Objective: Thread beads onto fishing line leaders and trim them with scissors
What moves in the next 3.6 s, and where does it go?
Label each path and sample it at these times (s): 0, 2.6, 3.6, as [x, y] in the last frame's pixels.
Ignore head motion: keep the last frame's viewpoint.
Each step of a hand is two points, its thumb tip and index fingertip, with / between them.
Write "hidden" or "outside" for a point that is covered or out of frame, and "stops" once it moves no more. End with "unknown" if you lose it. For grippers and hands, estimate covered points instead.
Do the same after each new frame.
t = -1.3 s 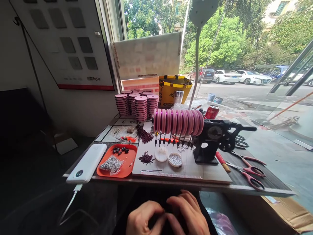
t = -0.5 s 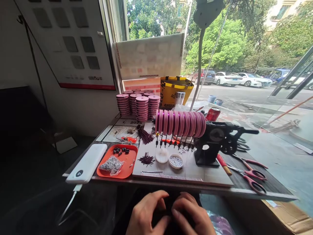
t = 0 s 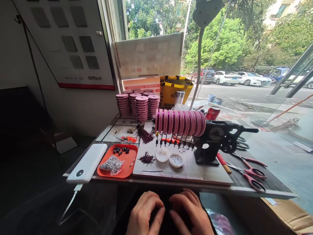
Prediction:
left hand: [163, 206]/[165, 214] [161, 203]/[153, 198] [154, 202]/[153, 197]
right hand: [173, 209]/[171, 205] [171, 203]/[171, 211] [163, 193]/[162, 198]

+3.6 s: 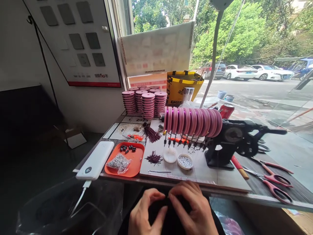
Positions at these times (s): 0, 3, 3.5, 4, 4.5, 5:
thin fishing line leader with black fittings: [200, 150] hidden hidden [195, 167] [196, 165] [199, 159]
right hand: [172, 195]/[170, 201] [201, 175]/[197, 182] [195, 166]/[195, 176] [197, 173]/[197, 177] [191, 173]/[190, 178] [193, 170]/[191, 175]

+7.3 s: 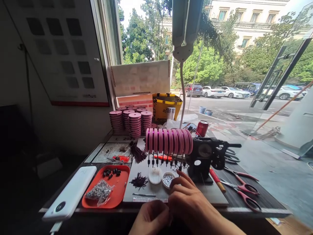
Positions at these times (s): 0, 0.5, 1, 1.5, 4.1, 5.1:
thin fishing line leader with black fittings: [179, 183] [180, 187] [176, 194] [176, 195] [177, 197] [188, 187]
left hand: [172, 206]/[172, 225] [172, 215]/[172, 230] [170, 222]/[168, 226] [170, 222]/[171, 230] [177, 218]/[174, 216] [176, 212]/[172, 205]
right hand: [171, 204]/[175, 214] [171, 210]/[175, 221] [175, 221]/[171, 225] [172, 216]/[168, 217] [188, 227]/[180, 216] [189, 212]/[188, 201]

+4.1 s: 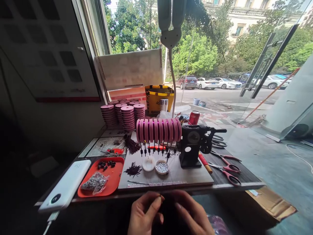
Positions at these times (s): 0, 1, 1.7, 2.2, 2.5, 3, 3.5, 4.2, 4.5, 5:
thin fishing line leader with black fittings: [166, 181] [176, 171] [169, 167] [173, 156] [171, 162] [172, 178] stops
left hand: [164, 198]/[162, 197] [164, 193]/[161, 188] [164, 189]/[163, 201] [160, 191]/[172, 193] [163, 188]/[162, 196] [169, 194]/[168, 201] [172, 194]/[171, 202] [170, 195]/[170, 203] [172, 196]/[173, 202] [171, 196]/[173, 202]
right hand: [176, 205]/[169, 197] [175, 192]/[174, 183] [161, 190]/[164, 197] [158, 189]/[167, 184] [161, 182]/[166, 190] [183, 189]/[183, 191] [172, 191]/[171, 193] stops

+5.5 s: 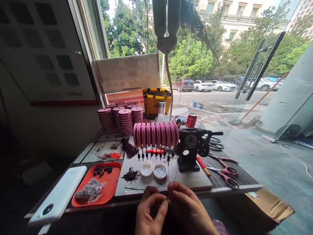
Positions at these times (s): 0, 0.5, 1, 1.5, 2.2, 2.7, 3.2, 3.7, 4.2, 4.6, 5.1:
thin fishing line leader with black fittings: [169, 178] [174, 174] [171, 181] [172, 165] [176, 183] [177, 181] [169, 163] [160, 188] [169, 166] [175, 179] [172, 164]
left hand: [169, 199]/[169, 203] [166, 196]/[164, 195] [168, 201]/[170, 209] [159, 193]/[166, 195] [175, 208]/[171, 207] [180, 207]/[179, 212] [162, 192]/[164, 204] [154, 195]/[160, 193] [163, 195]/[165, 205] [169, 204]/[167, 202] [165, 191]/[170, 199]
right hand: [173, 193]/[169, 187] [173, 191]/[172, 186] [178, 212]/[172, 213] [159, 192]/[164, 191] [191, 215]/[183, 216] [189, 221]/[186, 228] [158, 193]/[158, 196] [151, 182]/[149, 184] [161, 193]/[160, 200] [175, 216]/[173, 220] [162, 184]/[166, 190]

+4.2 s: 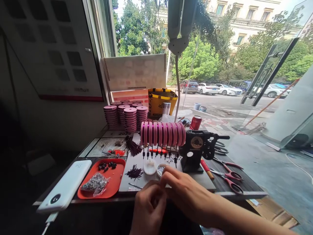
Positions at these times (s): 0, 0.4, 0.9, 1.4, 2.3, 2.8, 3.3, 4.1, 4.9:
thin fishing line leader with black fittings: [176, 164] [181, 178] [179, 162] [179, 174] [179, 174] [178, 161] [177, 174] [178, 174] [179, 165]
left hand: [168, 192]/[170, 202] [174, 202]/[172, 200] [171, 189]/[176, 197] [171, 198]/[170, 196] [171, 199]/[168, 199] [165, 193]/[172, 195] [170, 197]/[168, 196] [170, 199]/[167, 198] [172, 198]/[172, 200]
right hand: [167, 190]/[167, 196] [181, 213]/[178, 217] [169, 181]/[172, 188] [177, 208]/[176, 213] [175, 209]/[173, 214] [164, 179]/[169, 184] [173, 215]/[171, 213] [173, 211]/[168, 212] [164, 193]/[168, 197]

